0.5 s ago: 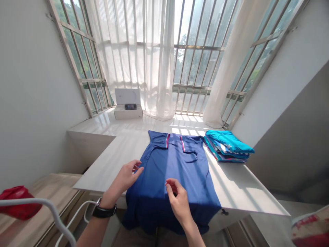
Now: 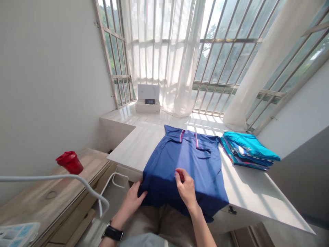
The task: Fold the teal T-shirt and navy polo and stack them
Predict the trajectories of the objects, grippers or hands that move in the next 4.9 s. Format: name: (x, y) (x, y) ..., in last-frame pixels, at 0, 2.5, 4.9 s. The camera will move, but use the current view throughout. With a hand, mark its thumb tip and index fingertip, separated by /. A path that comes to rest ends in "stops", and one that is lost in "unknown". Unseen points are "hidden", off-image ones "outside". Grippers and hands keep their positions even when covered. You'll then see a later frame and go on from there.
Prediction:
left hand: (145, 191)/(145, 185) (151, 187)/(150, 185) unknown
right hand: (177, 172)/(175, 172) (207, 206)/(208, 210) (216, 225)/(214, 223)

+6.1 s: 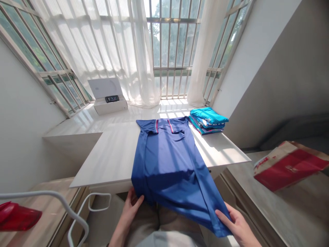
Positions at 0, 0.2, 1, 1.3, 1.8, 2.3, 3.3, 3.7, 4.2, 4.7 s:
navy polo shirt: (170, 168) (170, 173) (167, 156) (168, 150) (167, 150) (167, 150) (166, 148) stops
left hand: (144, 194)/(140, 187) (142, 201)/(141, 196) (133, 161)/(132, 161) (138, 149)/(135, 147) (139, 151)/(142, 151) (141, 146)/(140, 150) (136, 144)/(134, 147) (139, 148)/(137, 146) (139, 147)/(139, 146) (140, 142)/(141, 140)
right hand: (217, 208)/(210, 204) (218, 208)/(211, 202) (220, 160)/(212, 158) (198, 145)/(200, 142) (191, 146)/(191, 144) (191, 147)/(192, 146) (196, 140)/(199, 143) (192, 144)/(197, 145) (194, 144)/(198, 145) (194, 137)/(196, 135)

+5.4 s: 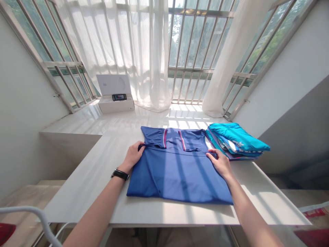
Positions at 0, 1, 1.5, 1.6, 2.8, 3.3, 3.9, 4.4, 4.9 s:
navy polo shirt: (177, 166) (176, 167) (177, 166) (176, 167) (175, 177) (174, 184) (175, 185) (175, 190) (175, 211)
left hand: (144, 147)/(146, 145) (128, 190)/(129, 185) (125, 190)/(127, 186) (125, 191)/(126, 187) (151, 190)/(149, 172) (148, 199)/(147, 179) (132, 228)/(138, 207) (116, 229)/(130, 217) (101, 231)/(110, 221)
right hand: (207, 152)/(208, 152) (229, 197)/(229, 190) (231, 196)/(231, 191) (230, 195)/(231, 191) (198, 195)/(203, 179) (198, 204)/(203, 186) (211, 231)/(213, 211) (236, 243)/(220, 223) outside/(252, 234)

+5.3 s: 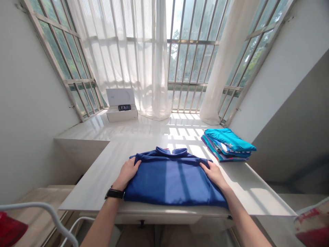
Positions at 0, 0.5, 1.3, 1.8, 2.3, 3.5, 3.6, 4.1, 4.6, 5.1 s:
navy polo shirt: (172, 178) (172, 176) (171, 173) (164, 172) (163, 177) (162, 177) (161, 177) (160, 177) (160, 172) (172, 169)
left hand: (140, 160)/(140, 163) (139, 156)/(138, 161) (144, 155)/(145, 153) (151, 173)/(151, 162) (174, 193)/(170, 176) (175, 198)/(172, 178) (175, 198)/(172, 178) unknown
right hand: (200, 163)/(200, 166) (198, 157)/(200, 163) (198, 164)/(200, 156) (181, 179)/(179, 170) (194, 147)/(195, 147) (199, 153)/(197, 153) (198, 153)/(196, 153) (199, 150)/(198, 151) (192, 147)/(192, 147) (187, 152)/(186, 148)

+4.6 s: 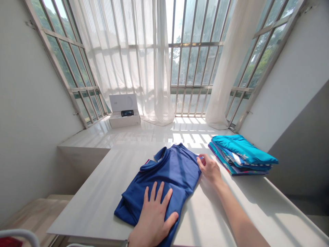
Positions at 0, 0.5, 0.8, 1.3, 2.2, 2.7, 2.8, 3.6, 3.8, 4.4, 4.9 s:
navy polo shirt: (162, 188) (176, 184) (181, 190) (178, 188) (178, 185) (181, 181) (181, 181) (179, 185) (179, 184) (177, 184) (170, 193)
left hand: (175, 213)/(172, 189) (204, 234)/(194, 190) (170, 220)/(174, 198) (153, 213)/(163, 211) (162, 233)/(165, 235) (169, 196)/(166, 200) (168, 197)/(166, 200) (148, 190)/(154, 188) (158, 192)/(168, 188) (166, 209)/(171, 196) (143, 197)/(151, 194)
right hand: (198, 158)/(198, 157) (193, 162)/(192, 157) (193, 172)/(191, 168) (167, 233)/(165, 212) (175, 191)/(178, 197) (183, 191)/(181, 189) (178, 196)/(178, 197) (161, 214)/(152, 208) (156, 242)/(149, 223) (178, 217)/(181, 197) (151, 227)/(148, 217)

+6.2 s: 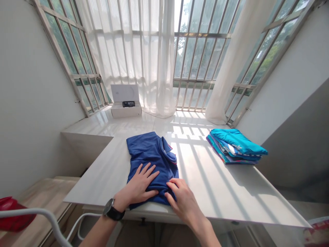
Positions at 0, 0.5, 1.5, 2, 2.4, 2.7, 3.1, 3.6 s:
navy polo shirt: (152, 165) (146, 171) (146, 169) (146, 172) stops
left hand: (157, 194)/(161, 174) (163, 198)/(165, 192) (158, 182)/(159, 182) (160, 187)/(161, 187) stops
right hand: (169, 193)/(165, 185) (176, 185)/(173, 190) (177, 201)/(174, 198) (176, 209)/(174, 208) (175, 214)/(174, 210) (177, 211)/(175, 205) (178, 209)/(175, 205) (178, 212)/(177, 211)

